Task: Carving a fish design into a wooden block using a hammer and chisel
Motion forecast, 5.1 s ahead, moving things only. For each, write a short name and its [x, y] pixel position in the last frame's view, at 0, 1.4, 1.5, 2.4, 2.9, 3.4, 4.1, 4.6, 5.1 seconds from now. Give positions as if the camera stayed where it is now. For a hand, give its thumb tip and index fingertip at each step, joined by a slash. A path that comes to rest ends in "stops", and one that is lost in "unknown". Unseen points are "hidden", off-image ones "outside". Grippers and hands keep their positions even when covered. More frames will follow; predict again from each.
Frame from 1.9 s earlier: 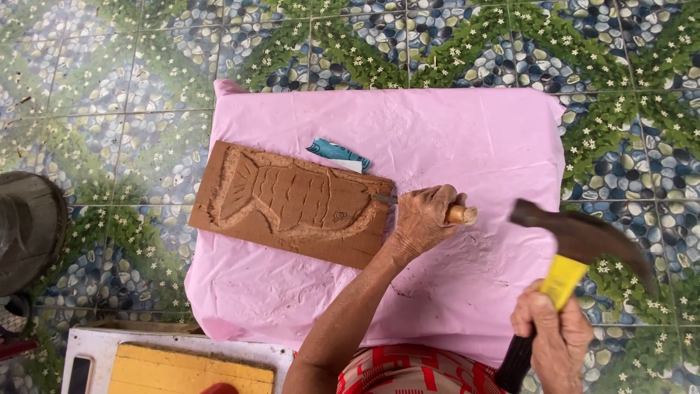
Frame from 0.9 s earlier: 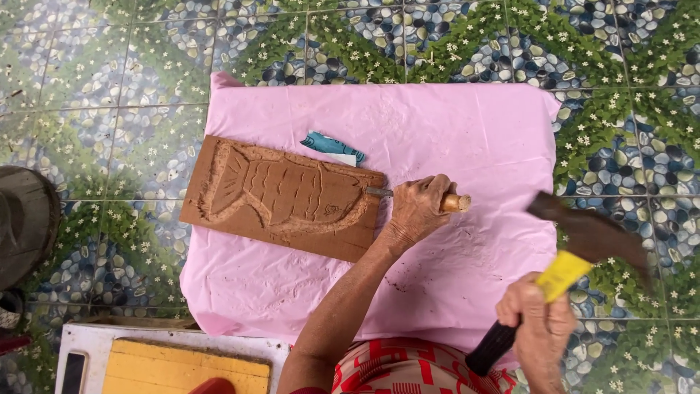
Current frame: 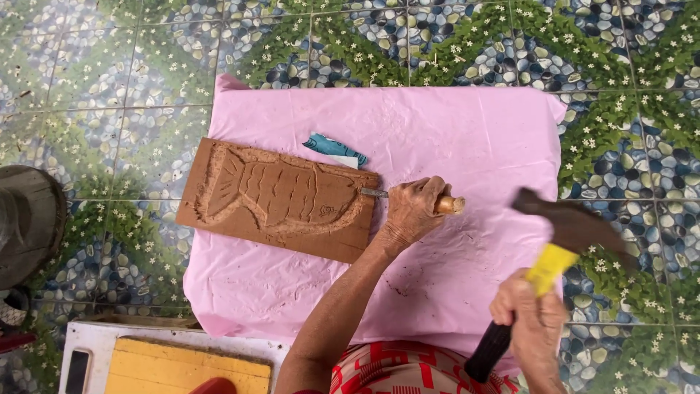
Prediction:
claw hammer with yellow and black handle: [542, 275] [538, 264] [499, 266] [559, 255] [533, 251] [514, 263] [489, 260] [483, 259] [481, 257]
chisel with wooden handle: [416, 199] [404, 194] [398, 192] [398, 192] [392, 194] [392, 194] [386, 195] stops
left hand: [447, 185]/[435, 197] [443, 184]/[426, 189] [441, 187]/[426, 188] [433, 181]/[423, 187] [425, 186]/[418, 188] [422, 187]/[418, 187] [420, 191]/[414, 187] stops
right hand: [516, 285]/[508, 295] [519, 270]/[513, 281] [489, 272]/[488, 280] [532, 265]/[524, 273] [511, 258]/[507, 259] [500, 274]/[492, 273] [479, 266]/[477, 272] [473, 264]/[473, 272] [473, 267]/[467, 270]

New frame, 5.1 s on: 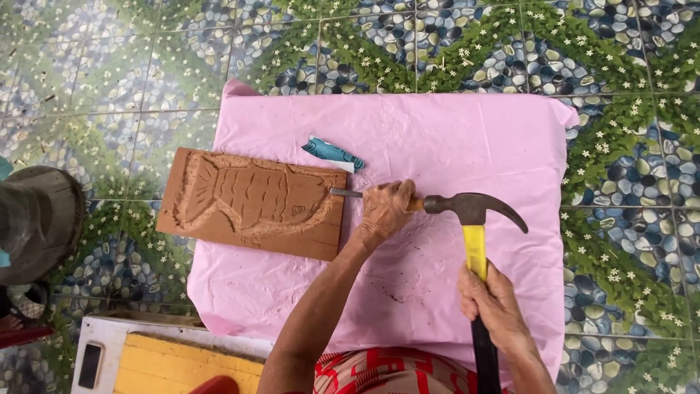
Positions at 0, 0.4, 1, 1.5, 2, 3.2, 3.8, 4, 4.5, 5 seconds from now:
claw hammer with yellow and black handle: [477, 265] [511, 247] [496, 231] [505, 237] stops
chisel with wooden handle: [382, 198] [315, 176] [154, 220] [160, 221] [148, 222] [259, 58] [264, 72] [268, 52] [356, 97] [444, 248]
wooden block with fish carving: [254, 202] [254, 202] [254, 204] [257, 202] [249, 198] [334, 145] [334, 160] stops
small teal and white packet: [334, 154] [334, 154] [334, 154] [331, 149] [321, 163] [387, 161] [383, 159] [371, 150] [300, 250] [302, 248]
left hand: [415, 193]/[407, 193] [342, 170]/[339, 156] [173, 213]/[162, 209] [184, 210]/[175, 213] [167, 202]/[161, 204] [277, 66]/[274, 67] [272, 78]/[266, 87] [276, 52]/[277, 62] [400, 91]/[385, 86] [497, 269]/[479, 257]
right hand: [469, 274]/[463, 277] [495, 248]/[511, 232] [486, 234]/[493, 218] [343, 165]/[345, 158] [333, 183]/[339, 171] [385, 188]/[393, 192] [384, 185]/[394, 190] [375, 179]/[384, 174] [307, 269]/[318, 243] [486, 252]/[496, 222]

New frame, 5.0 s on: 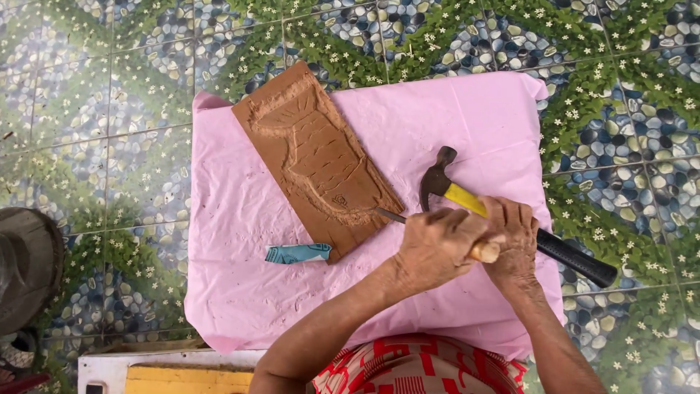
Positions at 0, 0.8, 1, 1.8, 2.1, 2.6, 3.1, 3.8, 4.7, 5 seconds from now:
claw hammer with yellow and black handle: [492, 212] [532, 248] [534, 256] [545, 289] [578, 294] [537, 286] [560, 283] [559, 283] [539, 283] [569, 281]
chisel with wooden handle: [440, 233] [442, 231] [441, 225] [436, 213] stops
left hand: [494, 246]/[474, 237] [489, 225]/[467, 232] [485, 220]/[466, 224] [490, 207]/[464, 212] [488, 210]/[465, 221] [492, 201]/[459, 214] [480, 197]/[457, 211] [484, 201]/[460, 215] [474, 192]/[457, 207] [471, 193]/[456, 209]
right hand: [479, 229]/[485, 199] [527, 245]/[509, 246] [525, 261]/[511, 255] [536, 291]/[526, 289] [565, 301]/[558, 307] [528, 289]/[523, 302] [546, 288]/[536, 290] [542, 285]/[538, 288] [537, 289]/[532, 304] [548, 281]/[543, 288]

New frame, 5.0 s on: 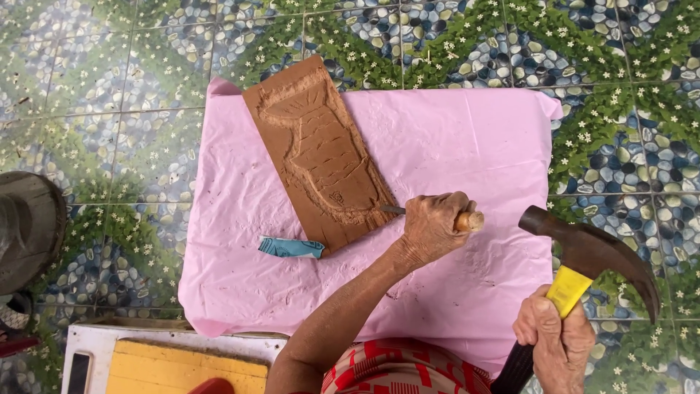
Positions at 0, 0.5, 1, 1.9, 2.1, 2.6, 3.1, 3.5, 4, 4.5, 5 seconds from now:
claw hammer with yellow and black handle: [561, 301] [598, 315] [562, 298] [537, 285] [575, 284] [594, 286] [621, 287] [571, 271] [600, 266] [616, 260] [582, 250]
chisel with wooden handle: [434, 216] [433, 215] [431, 214] [427, 212] [425, 211] [424, 212] [422, 214] [417, 209] [417, 208] [414, 209] [410, 208]
left hand: [472, 203]/[456, 217] [470, 202]/[454, 217] [473, 203]/[452, 216] [468, 199]/[446, 217] [469, 202]/[445, 216] [461, 199]/[449, 212] [469, 203]/[450, 210] [465, 199]/[446, 205] [454, 195]/[442, 202] [458, 191]/[437, 202] [452, 191]/[434, 196]
right hand: [540, 299]/[534, 306] [579, 313]/[547, 325] [537, 300]/[533, 307] [539, 289]/[532, 291] [553, 294]/[549, 291] [567, 294]/[555, 299] [584, 296]/[574, 293] [553, 285]/[544, 279] [566, 274]/[560, 274] [579, 265]/[574, 260] [552, 259]/[548, 263]

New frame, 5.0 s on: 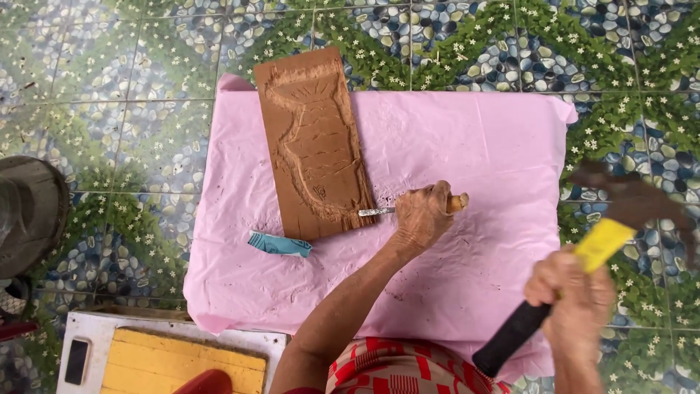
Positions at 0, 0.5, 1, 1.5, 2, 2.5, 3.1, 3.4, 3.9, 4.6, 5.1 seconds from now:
claw hammer with yellow and black handle: [591, 255] [552, 264] [524, 262] [514, 267] [569, 259] [587, 259] [507, 257] [595, 246] [576, 239] [519, 248] [541, 240]
chisel with wooden handle: [417, 207] [416, 208] [417, 210] [419, 210] [412, 207] [409, 207] [399, 205] [402, 208] [398, 205] [391, 206] [385, 206]
left hand: [459, 192]/[442, 196] [461, 193]/[443, 198] [466, 201]/[442, 202] [464, 200]/[442, 209] [460, 196]/[439, 201] [450, 190]/[435, 198] [439, 190]/[428, 195] [441, 189]/[428, 195] [439, 189]/[422, 193] [421, 195]/[416, 193] [411, 195]/[410, 194]
right hand: [560, 263]/[555, 267] [531, 264]/[534, 276] [508, 264]/[510, 272] [500, 269]/[499, 272] [543, 268]/[535, 271] [550, 267]/[545, 263] [504, 261]/[508, 273] [562, 247]/[558, 254] [546, 246]/[542, 253] [511, 256]/[506, 261] [525, 251]/[520, 254]

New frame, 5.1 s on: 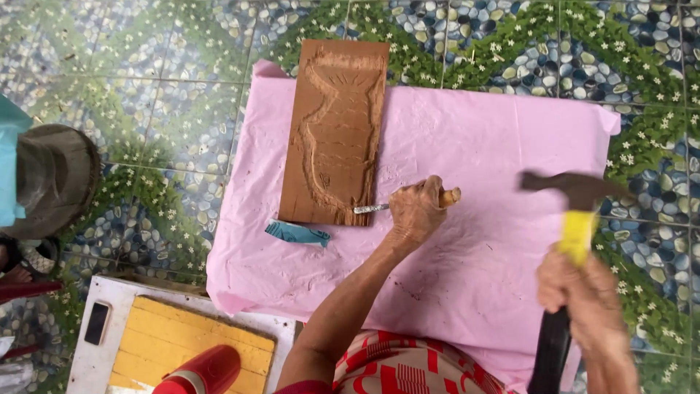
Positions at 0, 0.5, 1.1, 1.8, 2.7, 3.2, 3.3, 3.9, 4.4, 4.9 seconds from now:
claw hammer with yellow and black handle: [572, 252] [573, 247] [582, 251] [529, 274] [546, 270] [558, 260] [559, 257] [488, 258] stops
chisel with wooden handle: [409, 204] [406, 203] [403, 206] [406, 206] [397, 205] [394, 207] [395, 207] [384, 205] [379, 205] [377, 210]
left hand: [437, 194]/[435, 194] [435, 192]/[432, 191] [439, 193]/[428, 193] [446, 193]/[432, 195] [426, 192]/[420, 196] [422, 193]/[418, 199] [420, 194]/[418, 199] [413, 188]/[411, 197] [406, 194]/[404, 198] [411, 199]/[403, 199]
right hand: [554, 262]/[548, 264] [553, 254]/[547, 261] [546, 256]/[549, 258] [513, 275]/[510, 280] [522, 277]/[521, 288] [532, 267]/[524, 267] [524, 263]/[522, 274] [474, 268]/[477, 272] [477, 262]/[477, 266] [475, 261]/[477, 268]

